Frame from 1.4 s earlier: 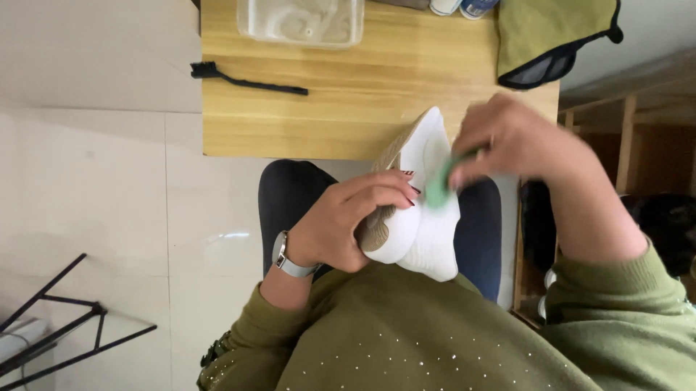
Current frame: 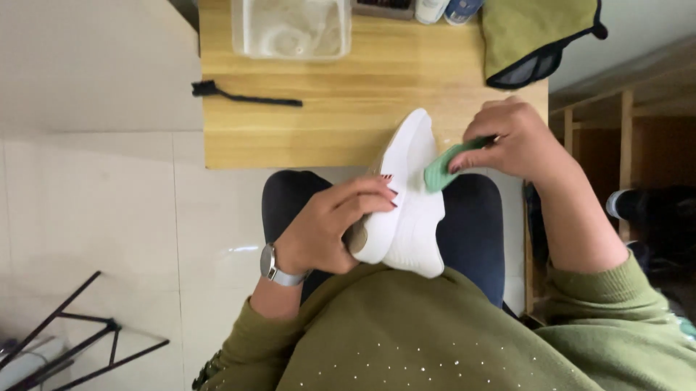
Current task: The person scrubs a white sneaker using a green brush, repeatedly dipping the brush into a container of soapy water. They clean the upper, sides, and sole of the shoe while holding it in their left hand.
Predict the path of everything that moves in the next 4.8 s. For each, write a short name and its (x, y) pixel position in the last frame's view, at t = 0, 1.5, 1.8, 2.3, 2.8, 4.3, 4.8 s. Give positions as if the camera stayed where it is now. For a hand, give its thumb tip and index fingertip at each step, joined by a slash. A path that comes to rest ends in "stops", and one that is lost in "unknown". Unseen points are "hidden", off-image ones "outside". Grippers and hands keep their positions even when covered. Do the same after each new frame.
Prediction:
white sneaker: (406, 198) (412, 194) (414, 200) (415, 202) (421, 206) (415, 206) (413, 203)
green scrub brush: (452, 163) (445, 205) (439, 186) (454, 191) (452, 147) (445, 146) (445, 171)
left hand: (369, 233)/(393, 208) (380, 229)/(401, 204) (380, 234)/(402, 208) (383, 236)/(405, 210) (383, 240)/(416, 218) (380, 239)/(405, 214) (376, 237)/(402, 207)
right hand: (449, 172)/(462, 151) (437, 216)/(441, 194) (434, 197)/(442, 178) (447, 204)/(454, 183) (446, 155)/(456, 149) (437, 158)/(446, 148) (441, 192)/(445, 169)

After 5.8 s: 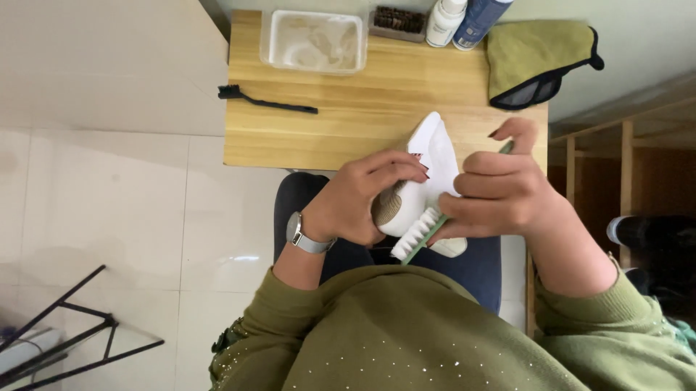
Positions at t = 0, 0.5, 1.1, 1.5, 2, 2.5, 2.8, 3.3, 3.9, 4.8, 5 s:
white sneaker: (425, 186) (422, 179) (425, 179) (423, 183) (420, 185) (416, 179) (416, 172) (431, 160) (447, 170) (451, 168) (453, 166)
green scrub brush: (444, 213) (458, 196) (466, 207) (466, 168) (461, 159) (469, 205) (454, 206) (498, 194) (501, 209) (533, 207) (574, 183)
left hand: (396, 212)/(424, 181) (386, 215)/(418, 171) (393, 218)/(414, 180) (398, 223)/(413, 186) (393, 230)/(407, 187) (390, 220)/(400, 179) (385, 214)/(397, 169) (424, 207)/(412, 163) (452, 219)/(435, 179) (462, 220)/(442, 184) (461, 221)/(449, 189)
right hand: (429, 235)/(456, 206) (449, 214)/(465, 187) (456, 221)/(472, 200) (459, 177)/(473, 163) (455, 169)/(469, 159) (456, 219)/(466, 202) (441, 220)/(468, 196) (488, 204)/(519, 189) (472, 218)/(518, 196) (510, 202)/(562, 208) (563, 186)/(591, 193)

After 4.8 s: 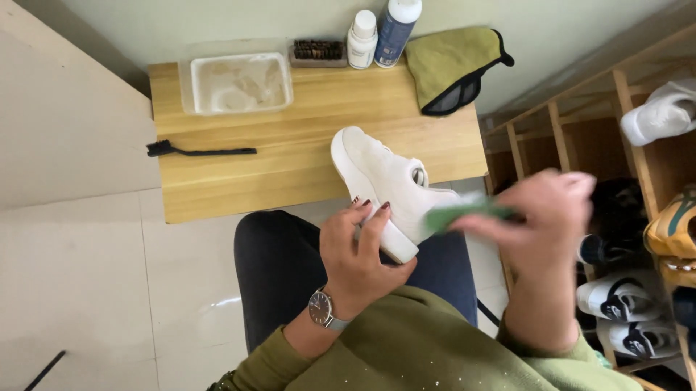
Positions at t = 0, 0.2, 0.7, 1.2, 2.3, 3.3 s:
white sneaker: (389, 192) (391, 190) (392, 187) (364, 197) (359, 253) (350, 254)
green scrub brush: (473, 214) (504, 184) (498, 171) (496, 173) (399, 161) (403, 185)
left hand: (411, 239)/(383, 210) (411, 240)/(391, 214) (412, 237)/(394, 210) (357, 247)/(316, 197) (295, 199)/(317, 160) (292, 172)/(317, 164)
right hand: (452, 213)/(500, 209) (494, 189)/(521, 190) (486, 172)/(521, 181) (492, 168)/(512, 177) (388, 177)/(420, 160) (390, 199)/(416, 175)

